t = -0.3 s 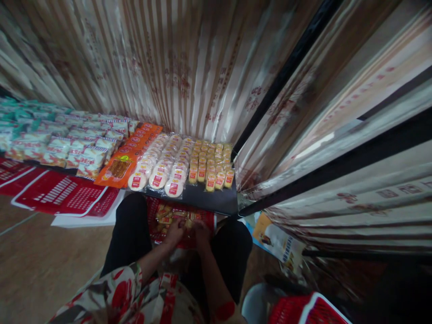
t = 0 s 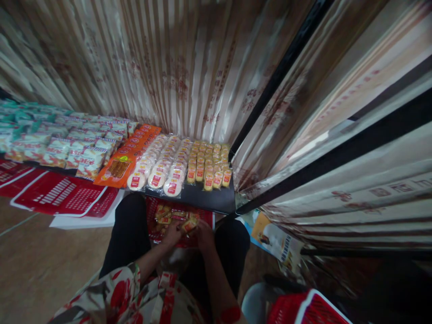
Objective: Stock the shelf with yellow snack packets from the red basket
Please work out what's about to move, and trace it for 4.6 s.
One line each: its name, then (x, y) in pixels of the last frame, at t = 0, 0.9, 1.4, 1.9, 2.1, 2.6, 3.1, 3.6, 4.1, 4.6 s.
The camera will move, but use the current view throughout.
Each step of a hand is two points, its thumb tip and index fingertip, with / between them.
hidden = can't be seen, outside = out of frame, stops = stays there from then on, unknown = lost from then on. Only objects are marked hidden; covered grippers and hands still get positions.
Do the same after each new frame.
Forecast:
left hand: (183, 231)/(186, 224) (176, 220)/(179, 218) (177, 220)/(179, 220) (179, 222)/(179, 222) (180, 221)/(178, 222) (183, 220)/(179, 226) unknown
right hand: (197, 221)/(194, 222) (194, 219)/(191, 218) (194, 218)/(192, 219) (196, 218)/(193, 219) (191, 220)/(189, 221) (187, 223)/(185, 220) (185, 225)/(184, 221) (183, 226)/(184, 220) (188, 225)/(186, 222) (186, 228)/(189, 223)

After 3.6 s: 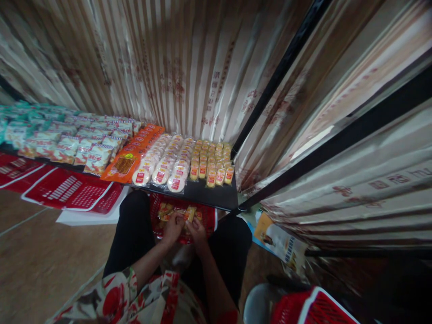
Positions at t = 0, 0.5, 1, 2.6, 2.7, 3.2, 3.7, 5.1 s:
yellow snack packet with red label: (190, 214) (191, 215) (192, 215) (192, 206) (192, 206) (195, 204) (196, 204) (200, 181)
left hand: (182, 220)/(183, 218) (186, 219)/(186, 221) (190, 216)/(188, 221) unknown
right hand: (186, 221)/(188, 216) (191, 219)/(189, 217) (189, 223)/(192, 218) (193, 218)/(195, 208) (192, 218)/(196, 208) (195, 216)/(198, 208) (199, 214)/(200, 207) (202, 193)/(203, 186)

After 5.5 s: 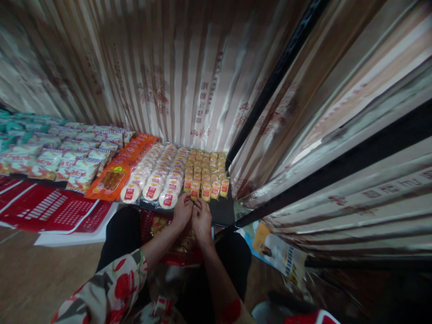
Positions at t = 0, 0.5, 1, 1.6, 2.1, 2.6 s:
left hand: (191, 204)/(193, 195) (190, 201)/(193, 193) (191, 203)/(195, 194) (191, 204)/(196, 195) (190, 207)/(197, 195) (192, 213)/(198, 201)
right hand: (196, 207)/(196, 198) (197, 206)/(196, 197) (197, 206)/(196, 197) (203, 206)/(202, 196) (204, 208)/(203, 196) (207, 210)/(203, 200)

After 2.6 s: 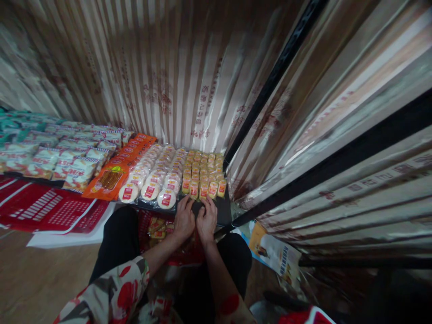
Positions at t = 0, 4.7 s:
left hand: (190, 212)/(196, 201) (158, 243)/(161, 229)
right hand: (204, 209)/(200, 200) (175, 228)/(174, 231)

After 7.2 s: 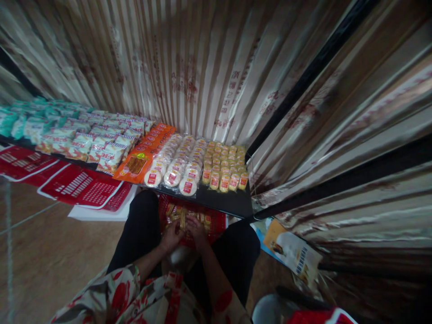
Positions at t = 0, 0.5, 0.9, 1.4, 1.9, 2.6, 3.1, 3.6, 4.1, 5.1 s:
yellow snack packet with red label: (182, 221) (181, 219) (179, 218) (179, 218) (181, 216) (186, 216) (188, 219) (198, 215) (206, 196) (207, 182)
left hand: (184, 230)/(183, 221) (178, 225)/(179, 220) (178, 219)/(181, 220) (178, 219)/(180, 223) (179, 219)/(181, 218) (181, 225)/(183, 217) (182, 229)/(185, 218) (191, 225)/(193, 213) (198, 205)/(203, 195) (203, 194)/(206, 184)
right hand: (185, 223)/(186, 218) (186, 222)/(187, 217) (187, 220)/(186, 216) (187, 220)/(186, 216) (184, 222)/(184, 217) (184, 222)/(185, 218) (190, 225)/(190, 218) (199, 223)/(199, 213) (209, 203)/(211, 194) (209, 190)/(210, 186)

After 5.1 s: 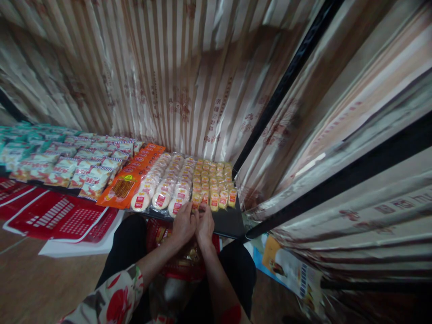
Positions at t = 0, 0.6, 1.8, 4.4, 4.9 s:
right hand: (198, 210)/(200, 206) (197, 213)/(198, 203) (198, 215)/(194, 207) (171, 258)/(173, 261) unknown

